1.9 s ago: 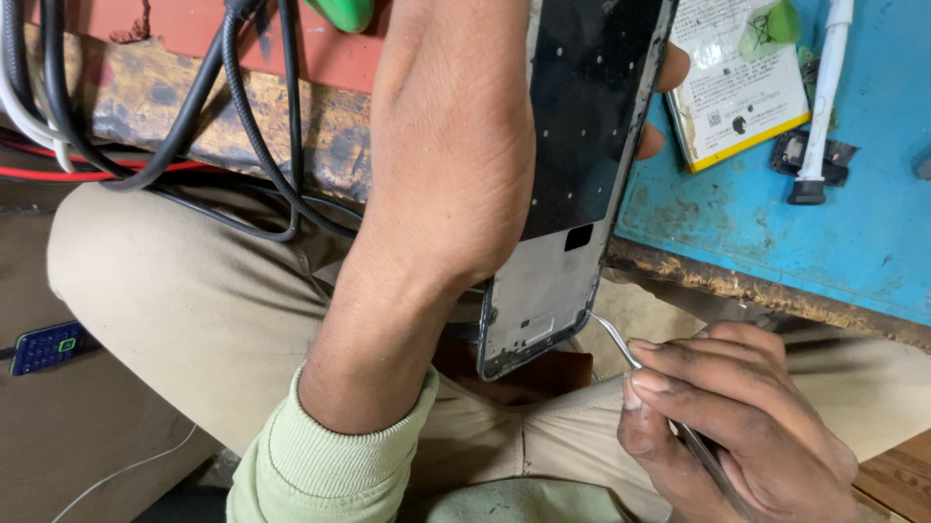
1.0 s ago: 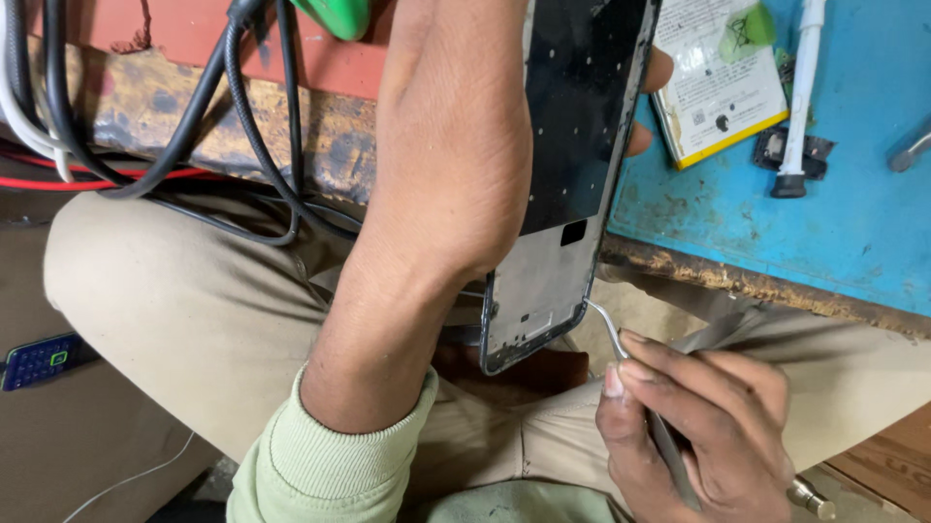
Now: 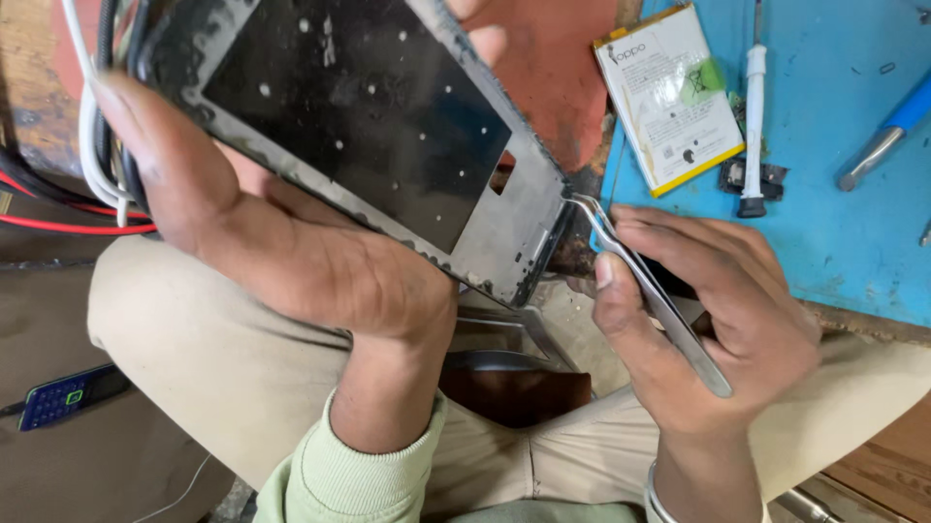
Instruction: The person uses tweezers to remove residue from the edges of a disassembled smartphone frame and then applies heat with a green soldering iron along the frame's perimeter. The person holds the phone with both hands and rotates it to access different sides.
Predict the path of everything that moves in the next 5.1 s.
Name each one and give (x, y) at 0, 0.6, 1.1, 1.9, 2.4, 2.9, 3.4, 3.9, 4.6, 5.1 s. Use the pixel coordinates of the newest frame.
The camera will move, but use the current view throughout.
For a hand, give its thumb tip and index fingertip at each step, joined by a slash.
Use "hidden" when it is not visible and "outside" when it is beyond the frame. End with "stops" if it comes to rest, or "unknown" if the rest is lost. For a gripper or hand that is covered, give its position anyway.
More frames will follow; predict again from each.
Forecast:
disassembled smartphone frame: (381, 128) (384, 154) (382, 179) (379, 223) (376, 218) (372, 208) (372, 203) (374, 213) (377, 204) (386, 218)
curved metal tweezers: (655, 295) (672, 283) (661, 304) (651, 388) (654, 399) (641, 383) (652, 401) (646, 409) (614, 374) (633, 410)
left hand: (162, 137)/(303, 21) (111, 216)/(332, 72) (112, 249)/(302, 87) (127, 303)/(297, 115) (110, 308)/(284, 110) (111, 303)/(282, 101) (236, 285)/(339, 102) (112, 320)/(261, 121) (100, 299)/(243, 97) (100, 304)/(224, 97)
right hand: (614, 276)/(650, 247) (605, 253)/(647, 227) (594, 268)/(637, 229) (593, 376)/(620, 325) (604, 368)/(629, 349) (583, 343)/(619, 319) (601, 361)/(624, 346) (605, 371)/(633, 360) (563, 321)/(587, 289) (578, 386)/(606, 355)

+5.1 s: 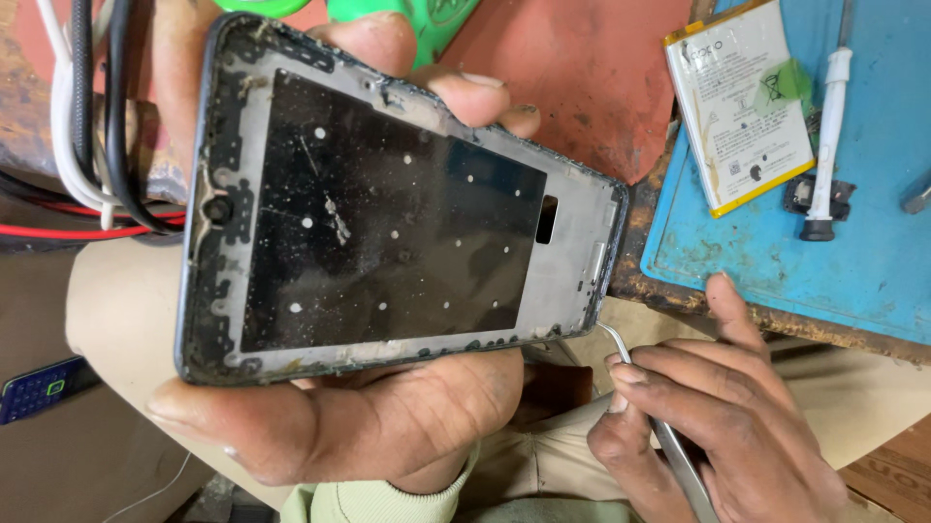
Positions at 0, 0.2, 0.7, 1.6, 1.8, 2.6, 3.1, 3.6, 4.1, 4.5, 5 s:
disassembled smartphone frame: (415, 225) (408, 218) (391, 210) (261, 233) (258, 236) (258, 206) outside (336, 3) (307, 18) (310, 28) (313, 37)
curved metal tweezers: (665, 433) (662, 415) (853, 365) (850, 111) stops
green soldering iron tool: (429, 22) (429, 22) (429, 22) outside outside (728, 171) (671, 347) (622, 355) (625, 351) (632, 355) (633, 353)
left hand: (79, 334)/(226, 75) (59, 338)/(206, 64) (115, 344)/(210, 90) outside outside/(22, 59) outside/(147, 32) outside outside outside outside outside
right hand: (599, 400)/(635, 371) (590, 379)/(631, 350) (807, 311)/(871, 319) outside outside (777, 164)/(696, 63) (714, 359)/(659, 271) (639, 370)/(650, 305) (636, 364)/(648, 303) (642, 367)/(653, 306) (644, 367)/(659, 305)

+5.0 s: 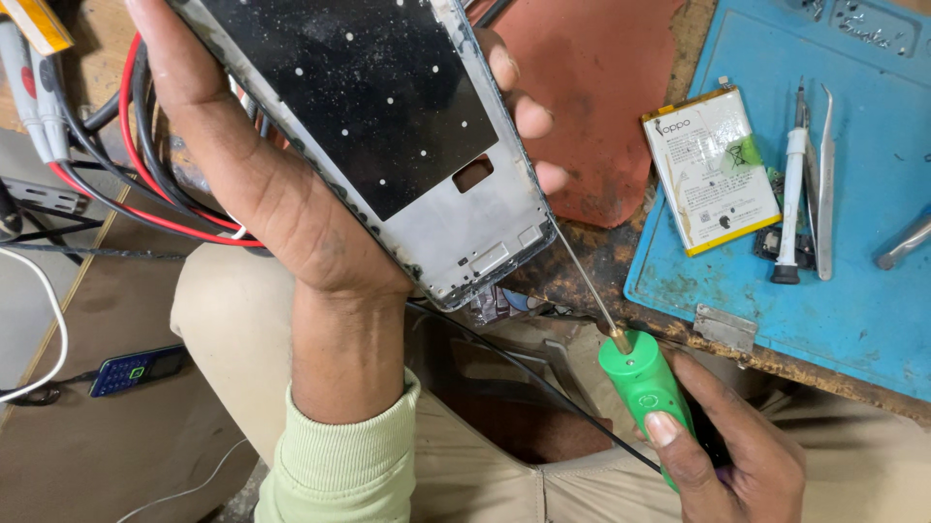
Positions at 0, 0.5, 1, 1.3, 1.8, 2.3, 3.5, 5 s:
disassembled smartphone frame: (390, 119) (420, 138) (374, 163) (401, 224) (389, 159) (301, 132) (285, 131) (342, 148)
green soldering iron tool: (650, 401) (647, 398) (658, 394) (644, 395) (627, 408) (624, 405) (627, 406) (635, 408)
left hand: (148, 57)/(423, 38) (196, 80)/(477, 13) (303, 68)/(440, 59) (293, 80)/(488, 127) (180, 89)/(461, 92) (47, 155)/(330, 70) (24, 181)/(314, 77) (92, 112)/(346, 44)
right hand: (660, 415)/(678, 357) (660, 419)/(672, 354) (678, 425)/(672, 349) (661, 431)/(655, 352) (644, 445)/(637, 365) (639, 433)/(647, 365) (637, 432)/(655, 368) (643, 434)/(661, 364)

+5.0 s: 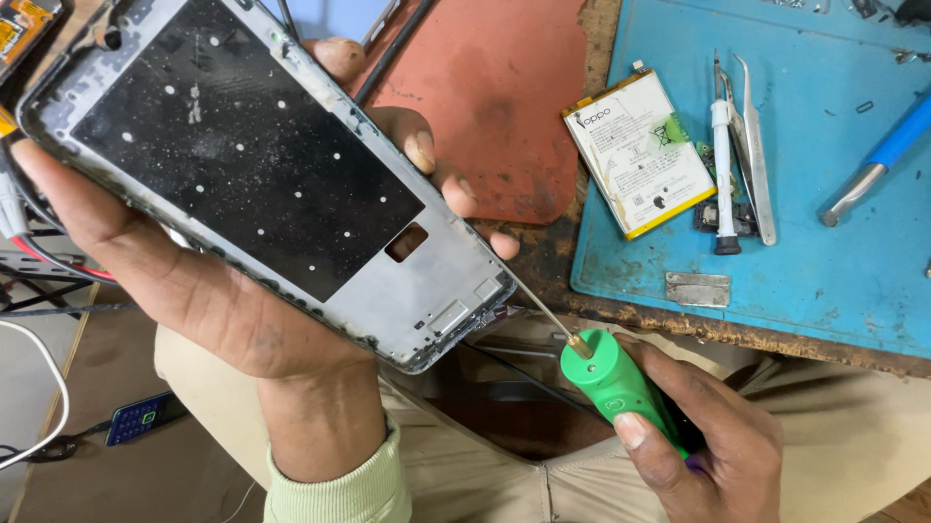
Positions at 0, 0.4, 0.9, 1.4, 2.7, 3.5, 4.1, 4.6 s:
disassembled smartphone frame: (276, 182) (287, 185) (303, 189) (314, 192) (327, 199) (357, 202) (388, 208) (405, 213)
green soldering iron tool: (617, 392) (617, 391) (615, 390) (617, 391) (623, 390) (629, 390) (634, 389) (638, 391)
left hand: (31, 184)/(256, 87) (44, 189)/(316, 57) (35, 170)/(362, 95) (24, 181)/(243, 90) (69, 185)/(209, 103) (134, 172)/(238, 113) (180, 166)/(268, 119) (220, 179)/(291, 134)
right hand: (626, 417)/(638, 346) (628, 417)/(642, 346) (628, 414)/(642, 345) (626, 414)/(647, 346) (632, 414)/(647, 348) (641, 415)/(655, 345) (651, 415)/(662, 342) (653, 416)/(668, 342)

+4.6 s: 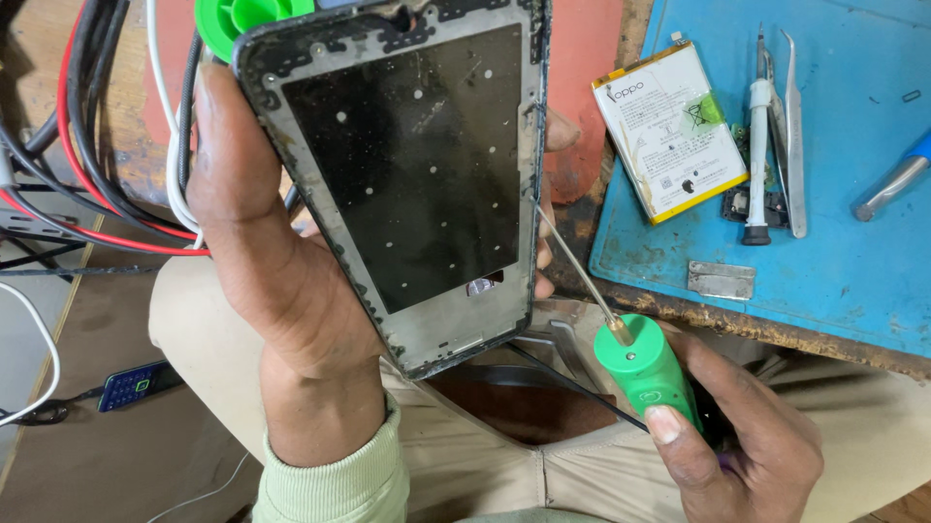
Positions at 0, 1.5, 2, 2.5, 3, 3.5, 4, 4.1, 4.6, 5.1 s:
disassembled smartphone frame: (422, 186) (468, 212) (472, 218) (483, 234) (496, 241) (504, 250) (505, 266) (492, 251) (489, 288) (500, 301)
green soldering iron tool: (647, 381) (667, 378) (670, 379) (673, 379) (680, 379) (687, 380) (684, 375) (673, 376) stops
left hand: (228, 139)/(305, 94) (283, 111)/(468, 98) (276, 135)/(482, 114) (304, 125)/(496, 134) (343, 132)/(490, 144) (361, 175)/(511, 172) (396, 192)/(579, 173) (343, 197)/(533, 169) (404, 309)/(591, 113) unknown
right hand: (661, 406)/(681, 332) (685, 404)/(696, 333) (685, 405)/(699, 337) (691, 406)/(704, 336) (693, 406)/(703, 340) (704, 408)/(715, 337) (698, 399)/(716, 325) (686, 404)/(702, 332) (677, 400)/(693, 330) (683, 399)/(702, 330)

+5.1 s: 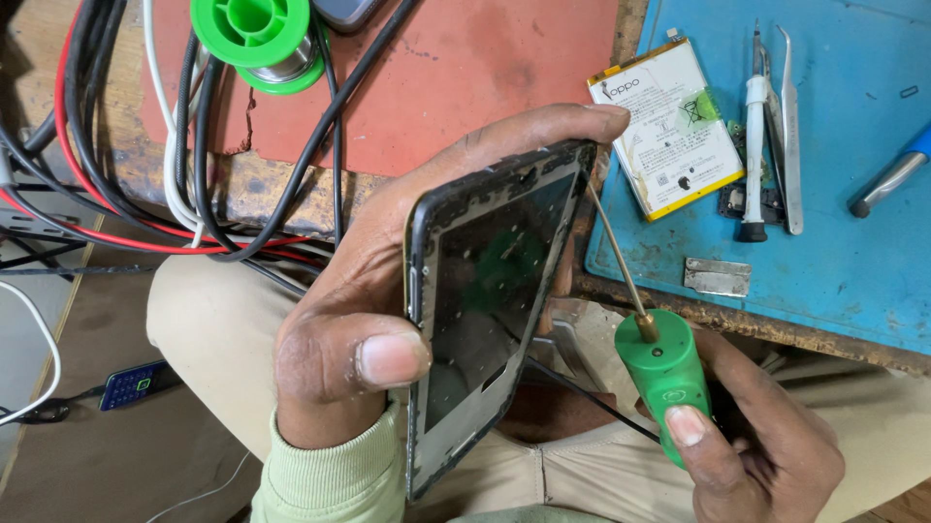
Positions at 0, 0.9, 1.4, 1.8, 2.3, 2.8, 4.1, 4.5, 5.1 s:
disassembled smartphone frame: (492, 298) (313, 320) (283, 318) (298, 312) (316, 313) (330, 319) (362, 323) (388, 328) (411, 328)
green soldering iron tool: (666, 378) (667, 386) (669, 381) (675, 381) (678, 384) (678, 382) (682, 381) (687, 382) (690, 379)

